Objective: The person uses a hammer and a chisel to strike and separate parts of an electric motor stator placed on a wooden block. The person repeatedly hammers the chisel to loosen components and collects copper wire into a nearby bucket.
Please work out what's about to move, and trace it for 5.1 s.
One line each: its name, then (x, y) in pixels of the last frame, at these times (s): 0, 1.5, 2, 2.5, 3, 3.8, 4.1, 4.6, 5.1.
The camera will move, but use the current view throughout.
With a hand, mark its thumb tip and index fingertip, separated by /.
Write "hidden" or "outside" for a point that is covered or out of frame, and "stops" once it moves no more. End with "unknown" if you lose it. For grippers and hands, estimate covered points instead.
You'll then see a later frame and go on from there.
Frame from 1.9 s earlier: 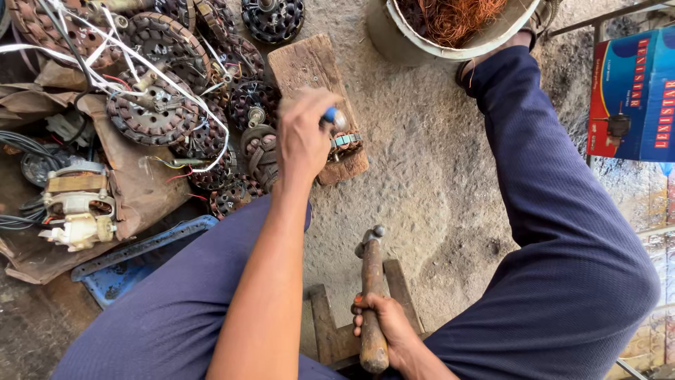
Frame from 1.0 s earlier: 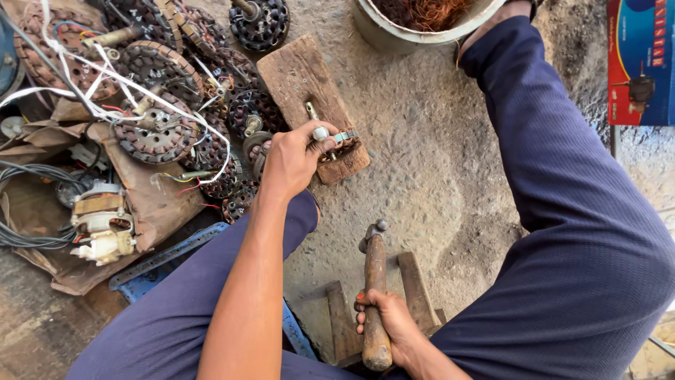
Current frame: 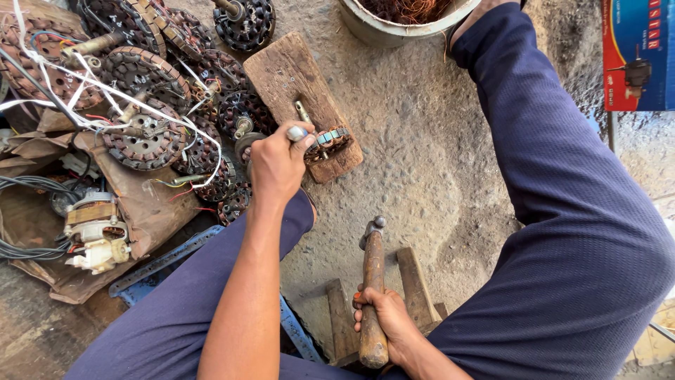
wooden-handled ball-peen hammer: (373, 277) (409, 177) (400, 248) (397, 238) (434, 168) (441, 152) (394, 156) (406, 246) (396, 240)
chisel with blue grip: (299, 136) (331, 131) (302, 126) (309, 132) (320, 126) (337, 126) (340, 123) (300, 111) (304, 125)
left hand: (314, 134)/(311, 126) (333, 135)/(327, 122) (317, 131)/(313, 123) (320, 135)/(317, 128) (328, 131)/(322, 116) (331, 131)/(332, 116) (327, 129)/(334, 116) (313, 115)/(310, 118) (319, 132)/(306, 140)
right hand: (361, 296)/(360, 295) (390, 266)/(390, 214) (394, 275)/(396, 276) (388, 266)/(384, 258) (419, 284)/(420, 213) (457, 291)/(451, 218) (400, 247)/(413, 237) (408, 279)/(409, 283) (396, 278)/(397, 278)

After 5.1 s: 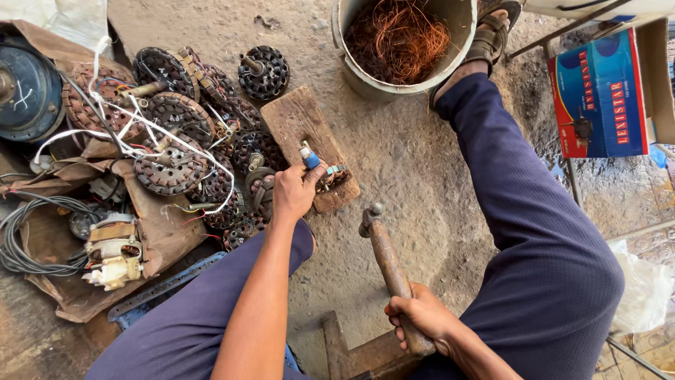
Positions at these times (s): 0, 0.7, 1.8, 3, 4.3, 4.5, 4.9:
wooden-handled ball-peen hammer: (391, 268) (411, 229) (434, 215) (388, 259) stops
chisel with blue grip: (311, 160) (326, 167) (327, 155) (319, 157) (322, 163) (313, 158) (313, 162)
left hand: (325, 167)/(312, 174) (332, 173)/(326, 159) (336, 165)/(327, 162) (325, 161)/(322, 151) (332, 165)/(332, 157) (325, 164)/(324, 157) (326, 169)/(326, 161)
right hand: (391, 304)/(392, 304) (420, 323)/(421, 300) (433, 296)/(437, 289) (387, 297)/(390, 297) (390, 288)/(391, 293) stops

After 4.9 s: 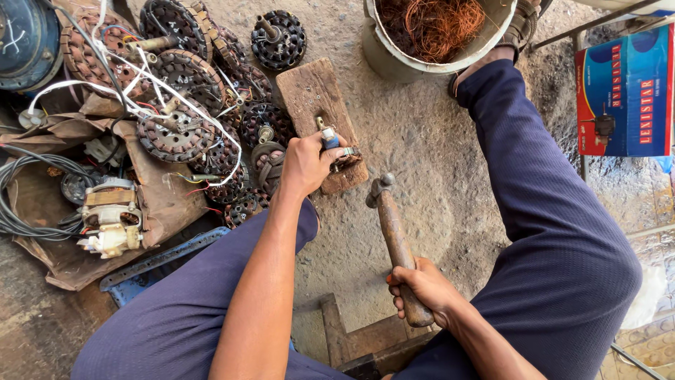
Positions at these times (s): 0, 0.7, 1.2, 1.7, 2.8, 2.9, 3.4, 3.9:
wooden-handled ball-peen hammer: (395, 241) (432, 198) (575, 173) (402, 247) (393, 205) (396, 208) (395, 209) (393, 216)
chisel with blue grip: (329, 140) (340, 149) (350, 146) (322, 125) (338, 155) (339, 155) (344, 149) (345, 146)
left hand: (342, 149)/(342, 141) (342, 151)/(342, 138) (339, 144)/(349, 130) (345, 134)/(334, 138) (338, 151)/(338, 139) (330, 157)/(347, 139) (335, 152)/(351, 133) (336, 151)/(350, 134)
right hand: (392, 273)/(393, 278) (427, 296)/(435, 282) (466, 282)/(479, 244) (412, 293)/(411, 294) (398, 270)/(397, 251) (407, 269)/(405, 260) (402, 270)/(397, 258) (406, 271)/(405, 264)

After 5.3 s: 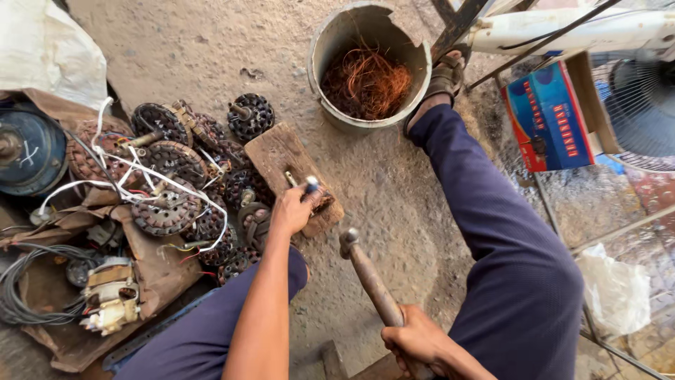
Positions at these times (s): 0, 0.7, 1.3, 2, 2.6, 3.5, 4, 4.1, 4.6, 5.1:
wooden-handled ball-peen hammer: (377, 291) (368, 288) (367, 284) (369, 284) (367, 270) (381, 226) (373, 229) (351, 235) (388, 275) (393, 243)
chisel with blue grip: (310, 188) (291, 193) (293, 194) (292, 197) (301, 202) (310, 196) (310, 193) (308, 197) (286, 186) (306, 192)
left hand: (322, 188)/(312, 184) (295, 217)/(285, 205) (308, 193)/(307, 189) (306, 199)/(303, 195) (308, 202)/(310, 194) (314, 192)/(315, 171) (315, 195)/(312, 178) (314, 196)/(311, 177) (301, 186)/(297, 190) (315, 197)/(310, 187)
right hand: (387, 337)/(389, 331) (373, 325)/(379, 327) (373, 320)/(378, 326) (372, 316)/(378, 321) (382, 322)/(385, 319) (400, 285)/(401, 277) (380, 296)/(383, 284) (372, 289)/(375, 279) (397, 323)/(400, 320) (395, 334)/(398, 317)

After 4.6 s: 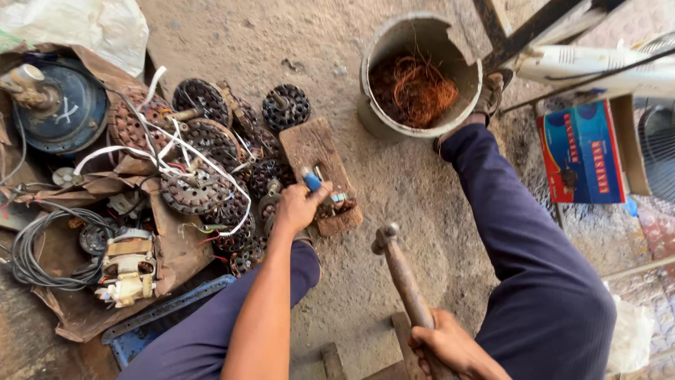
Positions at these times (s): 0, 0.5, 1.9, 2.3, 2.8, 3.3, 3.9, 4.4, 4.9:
wooden-handled ball-peen hammer: (405, 285) (433, 254) (434, 267) (380, 249) (386, 244) (389, 249) (388, 290) (375, 285) (368, 288)
chisel with blue grip: (312, 183) (332, 191) (330, 196) (332, 198) (335, 199) (338, 201) (337, 190) (304, 196) (329, 186)
left hand: (328, 185)/(322, 188) (341, 198)/(337, 187) (341, 200)/(334, 192) (338, 202)/(332, 197) (340, 197)/(342, 189) (338, 199)/(342, 187) (353, 191)/(350, 185) (313, 220)/(302, 204) (337, 184)/(335, 175)
right hand: (410, 334)/(412, 332) (428, 344)/(432, 328) (437, 346)/(443, 337) (393, 307)/(393, 295) (401, 294)/(400, 277) (397, 299)/(396, 290) (389, 323)/(395, 325) (376, 319)/(383, 320) (371, 320)/(378, 321)

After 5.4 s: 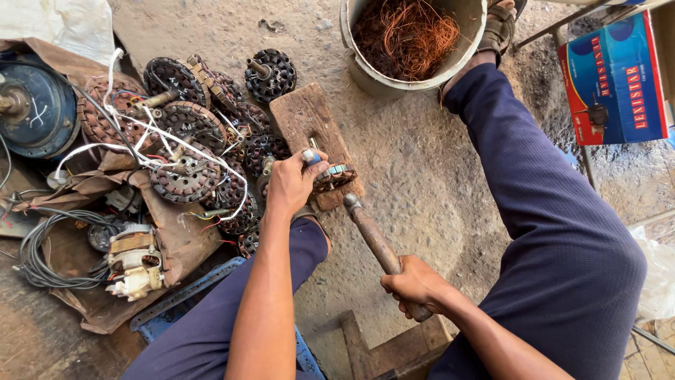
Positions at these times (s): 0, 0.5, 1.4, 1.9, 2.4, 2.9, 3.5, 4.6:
wooden-handled ball-peen hammer: (381, 250) (379, 250) (397, 220) (401, 296) (397, 274) (418, 225) (519, 150) (413, 264)
chisel with blue grip: (311, 158) (316, 163) (332, 169) (291, 151) (319, 164) (335, 170) (347, 156) (324, 163)
left hand: (326, 163)/(322, 157) (331, 168)/(327, 162) (333, 174)/(334, 160) (313, 152)/(317, 151) (331, 170)/(328, 165) (337, 171)/(336, 154) (346, 161)/(343, 150) (334, 168)/(331, 160)
right hand: (384, 282)/(392, 280) (381, 281)/(391, 280) (392, 282)/(395, 261) (401, 325)/(401, 332) (391, 304)/(397, 307) (411, 314)/(416, 296) (427, 256)/(449, 254) (411, 301)/(414, 302)

